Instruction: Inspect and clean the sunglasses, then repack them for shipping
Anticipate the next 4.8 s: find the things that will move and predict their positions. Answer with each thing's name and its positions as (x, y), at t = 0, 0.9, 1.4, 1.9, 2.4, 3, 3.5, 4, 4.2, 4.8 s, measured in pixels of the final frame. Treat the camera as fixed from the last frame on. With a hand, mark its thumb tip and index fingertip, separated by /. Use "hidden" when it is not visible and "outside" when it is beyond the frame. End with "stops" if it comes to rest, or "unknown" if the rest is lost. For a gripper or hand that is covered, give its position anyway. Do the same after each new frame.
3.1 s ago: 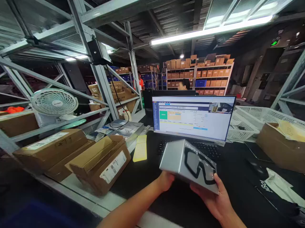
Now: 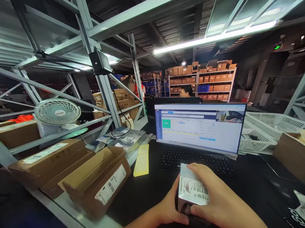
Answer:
silver box sleeve with sunglasses print: (193, 192) (160, 164) (163, 161) (162, 164) (161, 164) (162, 164) (162, 163) (160, 165) (159, 164) (165, 169)
left hand: outside/(183, 175) (151, 170)/(163, 166) (147, 161)/(140, 154) (152, 163)/(145, 153) (152, 163)/(146, 152) stops
right hand: (199, 209)/(188, 167) (179, 169)/(168, 169) (176, 175)/(177, 163) (175, 180)/(177, 165) (173, 181)/(176, 166) (173, 184)/(175, 167) (174, 183)/(175, 166) (173, 179)/(179, 171) (173, 178)/(180, 173) (182, 169)/(177, 162)

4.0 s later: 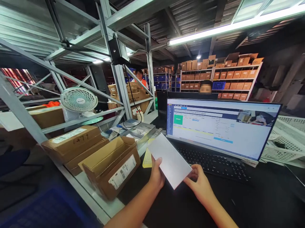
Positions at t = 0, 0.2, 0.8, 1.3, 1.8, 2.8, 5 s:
silver box sleeve with sunglasses print: (170, 160) (169, 159) (175, 165) (183, 173) (180, 164) (175, 164) (212, 215)
black utility knife: hidden hidden outside outside outside (232, 194) outside
right hand: (183, 177)/(189, 169) (183, 175)/(191, 171) (195, 169)/(188, 160) (198, 172)/(190, 155) (279, 190)/(278, 190) (237, 201)/(235, 202) outside/(236, 218)

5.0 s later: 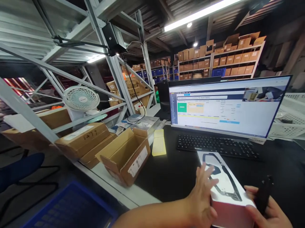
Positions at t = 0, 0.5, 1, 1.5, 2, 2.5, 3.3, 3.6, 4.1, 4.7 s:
silver box sleeve with sunglasses print: (225, 187) (237, 190) (212, 186) (236, 198) (229, 198) (216, 198) (228, 191) (227, 181) (229, 174) (229, 183)
black utility knife: (263, 198) (282, 198) outside outside outside outside (303, 189) (289, 178) (297, 187) (304, 161)
left hand: (217, 214)/(216, 178) outside/(270, 201) (222, 188)/(224, 161) outside/(245, 196) (235, 220)/(220, 182) outside/(212, 177) (240, 219)/(259, 200) (233, 200)/(241, 180) (231, 196)/(235, 173) (232, 196)/(237, 174)

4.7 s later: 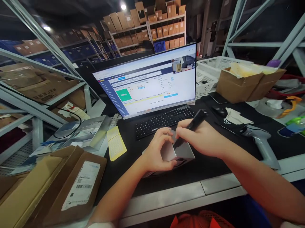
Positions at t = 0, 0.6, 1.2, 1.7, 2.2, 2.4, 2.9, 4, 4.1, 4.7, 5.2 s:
silver box sleeve with sunglasses print: (172, 153) (167, 139) (174, 145) (172, 150) (173, 150) (170, 150) (167, 151) (183, 151) (183, 151) (180, 154) (162, 162)
white inner box tray: hidden hidden hidden hidden hidden hidden hidden hidden hidden (211, 155) (200, 156)
black utility knife: (191, 128) (193, 128) (192, 131) (210, 130) (205, 148) (208, 154) (202, 143) (253, 133) (240, 132) (215, 138) (207, 139)
left hand: (175, 161)/(174, 144) (175, 151)/(172, 136) (176, 163)/(171, 146) (174, 171)/(166, 153) (179, 171)/(170, 153) (179, 169)/(170, 152) (185, 171)/(179, 149) (170, 167)/(168, 139) (170, 167)/(165, 138) (163, 168)/(158, 139) (145, 179)/(138, 152)
right hand: (177, 130)/(182, 142) (183, 128)/(182, 130) (182, 130)/(181, 137) (212, 120)/(202, 131) (201, 136)/(196, 146) (191, 146)/(196, 156) (176, 143)/(192, 158) (237, 126)/(239, 143) (223, 128)/(228, 144) (200, 135)/(213, 147) (191, 139)/(205, 149)

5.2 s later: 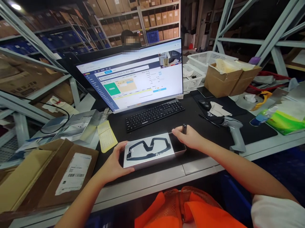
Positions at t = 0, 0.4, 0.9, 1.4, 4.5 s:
silver box sleeve with sunglasses print: (149, 151) (148, 155) (146, 157) (133, 165) (78, 162)
white inner box tray: (178, 144) (171, 144) (169, 148) (165, 150) (157, 163)
black sunglasses case: hidden hidden (167, 145) (163, 148) (156, 161)
black utility knife: (184, 129) (171, 137) (175, 142) (179, 140) (209, 141)
left hand: (133, 167)/(126, 143) (136, 172)/(127, 146) (129, 180)/(127, 153) (112, 189)/(111, 162) (125, 167)/(123, 149)
right hand: (171, 129)/(183, 138) (161, 142)/(174, 145) (163, 146)/(176, 147) (166, 141)/(179, 145) (205, 140)/(205, 130)

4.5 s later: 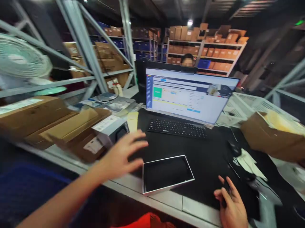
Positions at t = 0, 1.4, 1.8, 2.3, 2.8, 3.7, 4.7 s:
white inner box tray: (167, 175) (177, 152) (179, 160) (181, 162) (175, 155) (170, 134) (170, 134)
black sunglasses case: (167, 173) (177, 150) (179, 158) (180, 161) (186, 151) (211, 152) (172, 154)
black utility knife: (226, 192) (219, 147) hidden hidden hidden hidden hidden
left hand: (142, 159)/(147, 143) (161, 159)/(165, 144) (165, 168)/(166, 143) (165, 174)/(171, 146) (161, 165)/(167, 148) (156, 140)/(157, 135) (160, 158)/(162, 143)
right hand: (222, 188)/(226, 177) (219, 149)/(220, 146) (197, 154)/(195, 148) (167, 167)/(168, 162) (187, 159)/(202, 142) (236, 149)/(218, 139) (189, 159)/(188, 161)

